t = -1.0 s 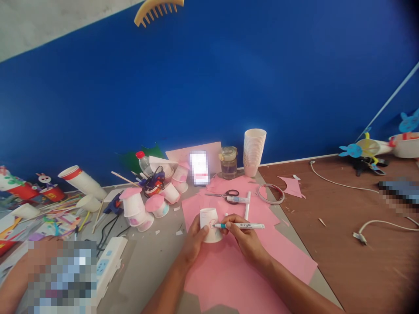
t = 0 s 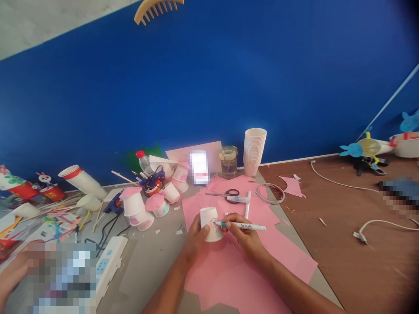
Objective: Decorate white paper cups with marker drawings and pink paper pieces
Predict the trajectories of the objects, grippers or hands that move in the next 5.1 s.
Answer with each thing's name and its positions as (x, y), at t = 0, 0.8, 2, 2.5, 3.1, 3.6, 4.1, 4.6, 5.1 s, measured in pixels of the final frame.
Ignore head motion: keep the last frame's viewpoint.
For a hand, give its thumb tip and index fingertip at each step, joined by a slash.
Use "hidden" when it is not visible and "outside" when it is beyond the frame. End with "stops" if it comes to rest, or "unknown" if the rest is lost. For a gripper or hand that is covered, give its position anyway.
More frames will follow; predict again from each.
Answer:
white paper cup with drawings: (211, 224) (211, 224) (211, 225) (210, 224) (210, 224) (210, 223) (206, 219) (200, 219) (202, 222)
white marker with teal collar: (241, 226) (243, 223) (241, 226) (240, 224) (240, 223) (241, 220) (245, 215) (231, 239) (228, 242)
left hand: (210, 223)/(213, 216) (210, 223)/(213, 216) (210, 223)/(213, 217) (208, 223)/(212, 217) (208, 223)/(212, 215) (208, 222)/(211, 215) (197, 216)/(208, 214) (192, 217)/(206, 216) (194, 218)/(203, 217)
right hand: (227, 221)/(224, 225) (230, 218)/(225, 220) (227, 221)/(223, 225) (227, 220)/(224, 225) (229, 218)/(225, 223) (230, 216)/(227, 221) (237, 209)/(231, 212) (221, 233)/(217, 218) (218, 238)/(216, 220)

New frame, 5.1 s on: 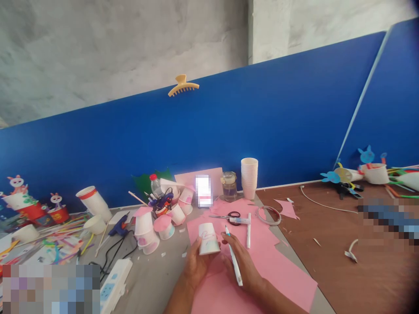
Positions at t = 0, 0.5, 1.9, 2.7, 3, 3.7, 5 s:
left hand: (202, 236)/(210, 236) (207, 235)/(214, 231) (210, 237)/(217, 234) (209, 236)/(216, 236) (210, 236)/(216, 236) (211, 236)/(217, 236) (204, 232)/(214, 232)
right hand: (224, 255)/(222, 236) (228, 252)/(225, 234) (230, 250)/(223, 248) (231, 252)/(225, 241) (231, 253)/(225, 242) (230, 251)/(224, 242) (225, 248)/(220, 240)

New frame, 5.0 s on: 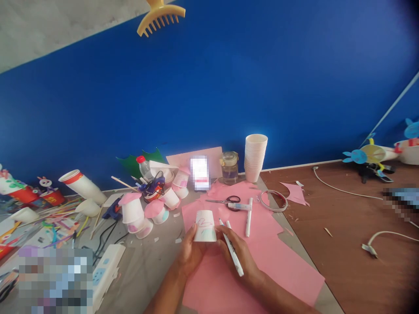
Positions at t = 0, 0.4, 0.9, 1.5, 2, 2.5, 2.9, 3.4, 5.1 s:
left hand: (197, 222)/(209, 222) (199, 223)/(213, 221) (203, 226)/(210, 218) (202, 234)/(211, 219) (210, 237)/(213, 219) (203, 231)/(212, 219) (206, 232)/(214, 227) (215, 236)/(210, 216) (222, 247)/(201, 214)

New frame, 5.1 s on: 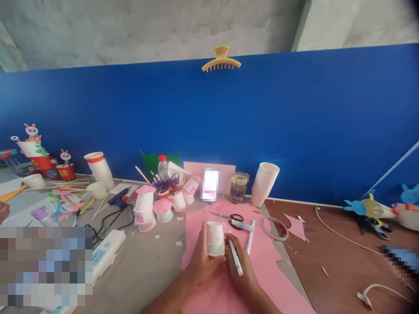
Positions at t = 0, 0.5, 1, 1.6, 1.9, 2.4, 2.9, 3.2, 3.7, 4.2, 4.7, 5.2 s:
white marker with teal collar: (235, 256) (235, 258) (235, 255) (237, 256) (236, 256) (240, 256) (244, 262) (237, 259) (234, 262) (236, 262) (242, 266) (242, 265)
right hand: (226, 245)/(223, 237) (227, 245)/(223, 237) (226, 245)/(223, 238) (227, 243)/(224, 236) (227, 244)/(224, 237) (231, 246)/(229, 236) (237, 254)/(230, 242) (229, 255)/(228, 240) (226, 259)/(226, 242) (229, 257)/(226, 242) (235, 260)/(227, 241) (233, 255)/(229, 245)

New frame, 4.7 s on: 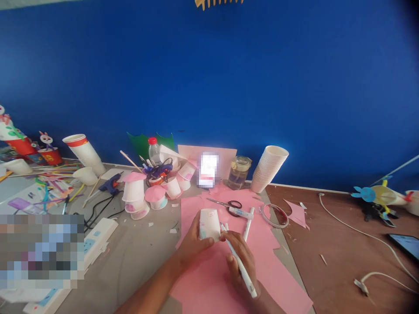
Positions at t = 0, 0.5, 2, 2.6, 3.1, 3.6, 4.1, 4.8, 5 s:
left hand: (217, 239)/(212, 212) (218, 239)/(215, 222) (216, 242)/(213, 216) (217, 243)/(215, 227) (218, 243)/(216, 226) (217, 242)/(214, 217) (217, 243)/(215, 228) stops
right hand: (231, 255)/(223, 235) (229, 248)/(225, 238) (228, 249)/(223, 241) (228, 250)/(223, 243) (228, 251)/(223, 243) (228, 250)/(223, 243) (229, 249)/(224, 243) (229, 248)/(224, 241) (229, 246)/(225, 240)

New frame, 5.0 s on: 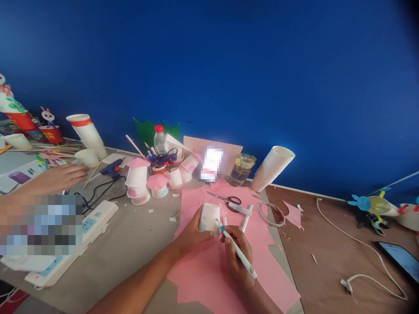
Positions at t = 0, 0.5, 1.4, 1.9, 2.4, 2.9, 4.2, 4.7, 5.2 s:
white marker with teal collar: (236, 249) (237, 247) (238, 250) (237, 252) (240, 245) (244, 246) (233, 251) stops
left hand: (215, 233)/(215, 217) (215, 230)/(217, 211) (214, 230)/(216, 212) (216, 231)/(212, 208) (216, 231)/(215, 210) (215, 232)/(214, 209) (215, 231)/(213, 210) (215, 230)/(211, 205) (215, 230)/(211, 205)
right hand: (228, 237)/(224, 231) (229, 236)/(225, 229) (230, 236)/(226, 231) (228, 240)/(224, 234) (231, 232)/(227, 231) (237, 236)/(231, 229) (224, 241)/(220, 232) stops

